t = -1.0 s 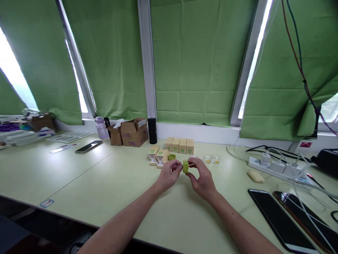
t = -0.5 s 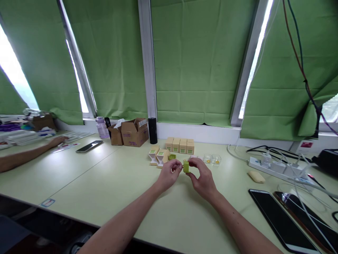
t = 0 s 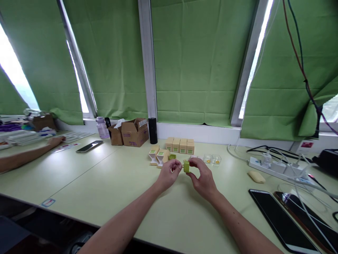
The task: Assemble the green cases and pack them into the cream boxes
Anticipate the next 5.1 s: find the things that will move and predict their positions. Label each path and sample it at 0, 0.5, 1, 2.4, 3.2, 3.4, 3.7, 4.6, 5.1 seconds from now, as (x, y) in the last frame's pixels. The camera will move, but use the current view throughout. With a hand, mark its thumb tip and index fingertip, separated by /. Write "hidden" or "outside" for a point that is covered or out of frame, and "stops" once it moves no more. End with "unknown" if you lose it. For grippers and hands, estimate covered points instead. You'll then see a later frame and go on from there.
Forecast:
left hand: (183, 166)/(181, 169) (183, 165)/(181, 169) (182, 164)/(180, 169) (184, 170)/(187, 160) (183, 169)/(186, 160) (183, 170)/(186, 159) (183, 169)/(186, 159) (182, 169)/(189, 161) (186, 170)/(187, 160)
right hand: (190, 171)/(188, 162) (189, 171)/(188, 162) (189, 171)/(189, 161) (191, 172)/(184, 164) (191, 171)/(184, 165) (191, 171)/(184, 165) (191, 170)/(184, 166) (193, 163)/(193, 161) (196, 163)/(190, 165)

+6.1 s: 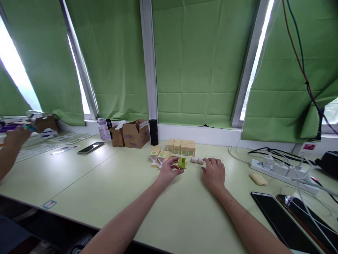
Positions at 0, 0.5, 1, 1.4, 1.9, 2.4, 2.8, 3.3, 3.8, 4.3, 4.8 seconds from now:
green case top: (182, 163) (182, 164) (179, 162) (180, 162) (182, 163) (181, 164) (182, 165) (184, 168) (185, 169) (186, 170) (186, 166)
small white insert: (201, 162) (199, 161) (197, 160) (194, 163) (194, 166) (194, 165) (192, 165) (190, 169) (191, 170) (191, 170) (190, 166)
left hand: (184, 171)/(181, 159) (185, 172)/(181, 160) (181, 168)/(179, 157) (181, 169)/(180, 157) (183, 170)/(181, 156) (182, 171)/(181, 159) (181, 172)/(182, 160) (183, 173)/(186, 162) (185, 175)/(186, 163) (186, 176)/(187, 164) (188, 170)/(187, 159)
right hand: (206, 167)/(203, 161) (204, 161)/(201, 161) (197, 158)/(195, 160) (196, 164)/(195, 161) (192, 167)/(192, 160) (192, 164)/(192, 162) (190, 166)/(191, 161) (188, 167)/(187, 167) (189, 167)/(187, 168) (190, 166)/(187, 169) (192, 165)/(187, 164)

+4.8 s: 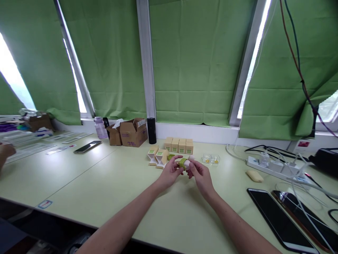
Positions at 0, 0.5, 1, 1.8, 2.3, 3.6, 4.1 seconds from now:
left hand: (185, 168)/(184, 158) (183, 166)/(187, 162) stops
right hand: (189, 163)/(185, 163) (187, 168)/(188, 159) (186, 172)/(182, 162) stops

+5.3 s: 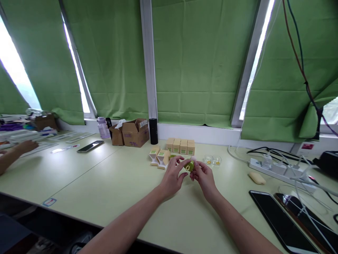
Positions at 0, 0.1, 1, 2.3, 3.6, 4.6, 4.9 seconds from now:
green case top: (190, 167) (189, 166) (180, 160) (177, 159) (180, 159) (183, 164) (184, 164)
clear plastic case base: (209, 161) (209, 161) (209, 161) (194, 172) (187, 172) stops
left hand: (185, 173)/(191, 161) (185, 172)/(191, 161) (182, 160)/(183, 162) (178, 158)/(180, 161) (180, 161)/(181, 159) (185, 166)/(184, 161) (185, 167)/(184, 162)
right hand: (194, 161)/(192, 164) (194, 161)/(191, 166) (202, 164)/(199, 164) (197, 177)/(195, 165) (187, 175)/(188, 164) (189, 172)/(188, 165) (189, 172)/(188, 164)

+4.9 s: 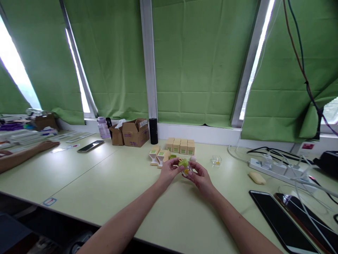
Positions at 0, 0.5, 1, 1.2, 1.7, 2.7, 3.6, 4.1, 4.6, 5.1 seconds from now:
green case top: (184, 164) (184, 165) (185, 166) (186, 165) (187, 164) (189, 163) (189, 166) (187, 170) stops
left hand: (185, 166)/(184, 161) (186, 167)/(185, 163) (186, 168)/(185, 162) (185, 166)/(184, 160) (188, 169)/(184, 159) (180, 161)/(181, 157) (164, 163)/(164, 153) (166, 162)/(162, 158) (166, 163)/(161, 157) (164, 164)/(162, 160)
right hand: (189, 171)/(188, 164) (188, 173)/(188, 165) (186, 174)/(187, 164) (187, 172)/(189, 162) (187, 169)/(190, 160) (195, 164)/(191, 158) (188, 172)/(192, 160) (190, 175)/(190, 167) (190, 176)/(191, 164) (193, 167)/(195, 159)

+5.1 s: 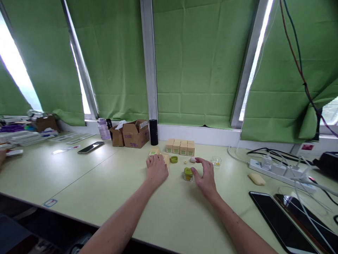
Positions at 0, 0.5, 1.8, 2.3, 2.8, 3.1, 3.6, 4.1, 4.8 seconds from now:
open cream box: (166, 159) (165, 159) (187, 166) (186, 168) (177, 153) (179, 161) (184, 163) stops
left hand: (164, 165)/(162, 161) (164, 164)/(161, 159) (177, 170)/(178, 163) (179, 171)/(180, 166) (177, 163)/(170, 151) (175, 158)/(169, 150) (178, 160)/(176, 155) (184, 170)/(184, 159) (182, 167)/(183, 158)
right hand: (193, 168)/(195, 160) (193, 168)/(194, 160) (195, 172)/(193, 160) (196, 172)/(193, 163) (196, 169)/(197, 157) (195, 170)/(192, 158) (194, 170)/(187, 160) (193, 168)/(190, 158) (190, 169)/(189, 158)

